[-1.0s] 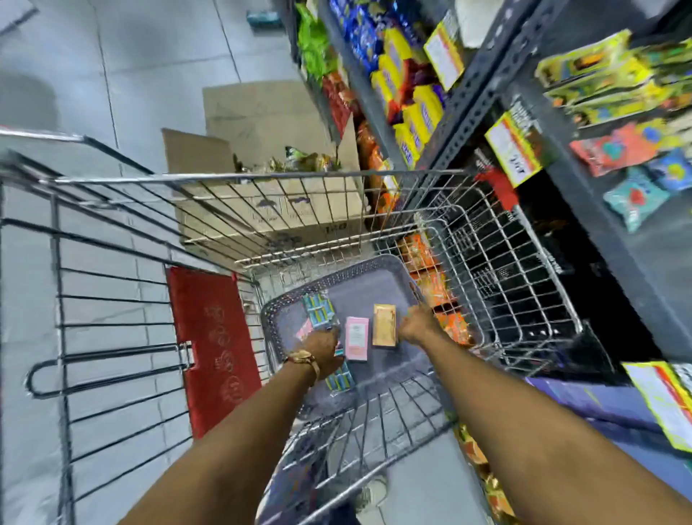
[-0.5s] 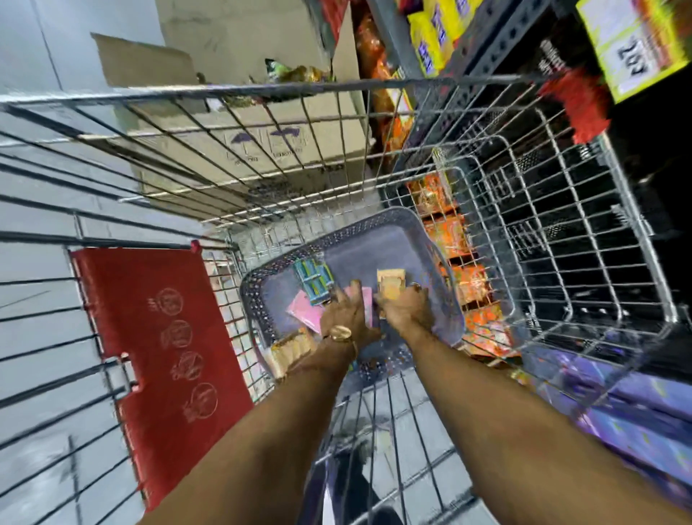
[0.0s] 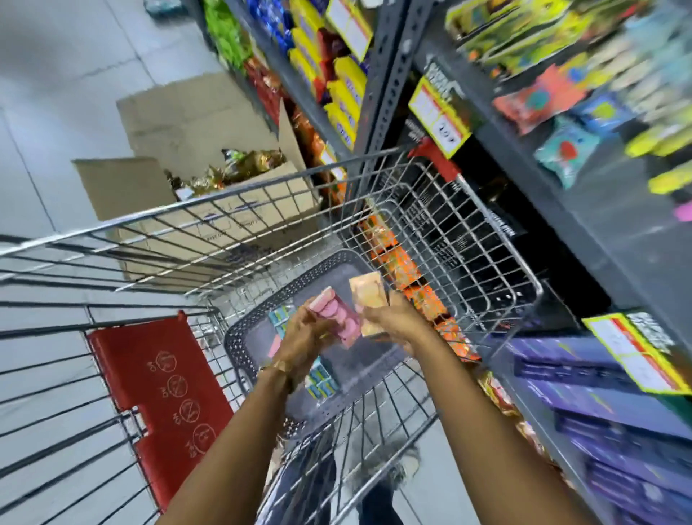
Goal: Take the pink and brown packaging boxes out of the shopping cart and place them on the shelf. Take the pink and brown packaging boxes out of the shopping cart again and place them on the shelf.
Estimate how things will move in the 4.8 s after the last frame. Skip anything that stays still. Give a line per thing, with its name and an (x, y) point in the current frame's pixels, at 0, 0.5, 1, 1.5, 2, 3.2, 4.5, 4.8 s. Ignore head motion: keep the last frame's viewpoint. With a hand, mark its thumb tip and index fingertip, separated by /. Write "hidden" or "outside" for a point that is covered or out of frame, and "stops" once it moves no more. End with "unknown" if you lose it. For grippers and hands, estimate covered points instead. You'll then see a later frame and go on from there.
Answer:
pink packaging box: (335, 316) (598, 412) outside outside outside hidden hidden hidden
brown packaging box: (370, 301) outside outside outside outside hidden hidden hidden
pink packaging box: (275, 346) (275, 346) (275, 346) (275, 346) (275, 346) (275, 346) (286, 355) (298, 356)
brown packaging box: (279, 388) (279, 388) (279, 388) (279, 388) (279, 388) (279, 388) (263, 367) (249, 355)
left hand: (340, 331)/(340, 309) (588, 417)/(572, 357) outside outside outside (291, 371)/(275, 363) (285, 371)/(249, 378) (272, 361)/(238, 369)
right hand: (359, 313)/(363, 302) (648, 474)/(653, 393) outside outside outside (359, 339)/(351, 322) (289, 362)/(304, 336) (289, 365)/(314, 341)

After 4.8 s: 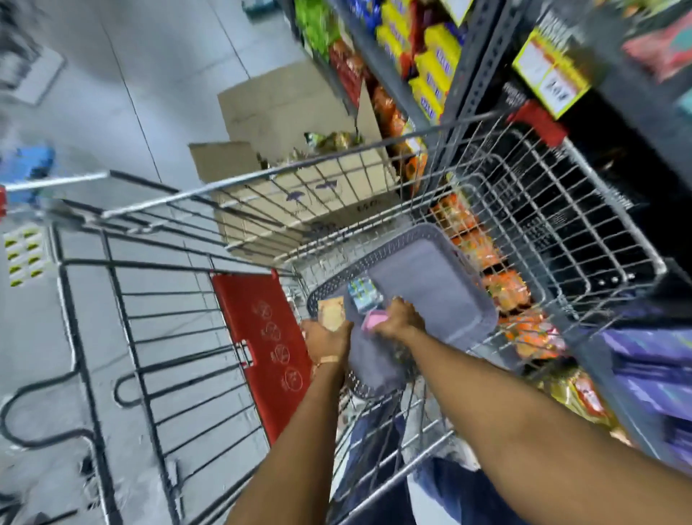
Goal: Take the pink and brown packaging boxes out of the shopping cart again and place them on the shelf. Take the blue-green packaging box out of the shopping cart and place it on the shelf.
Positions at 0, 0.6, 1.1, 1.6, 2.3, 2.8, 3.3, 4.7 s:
pink packaging box: (375, 320) outside hidden hidden hidden hidden hidden hidden
brown packaging box: (332, 313) outside hidden outside hidden hidden hidden hidden
left hand: (352, 320)/(321, 324) outside unknown
right hand: (367, 327)/(391, 309) outside unknown

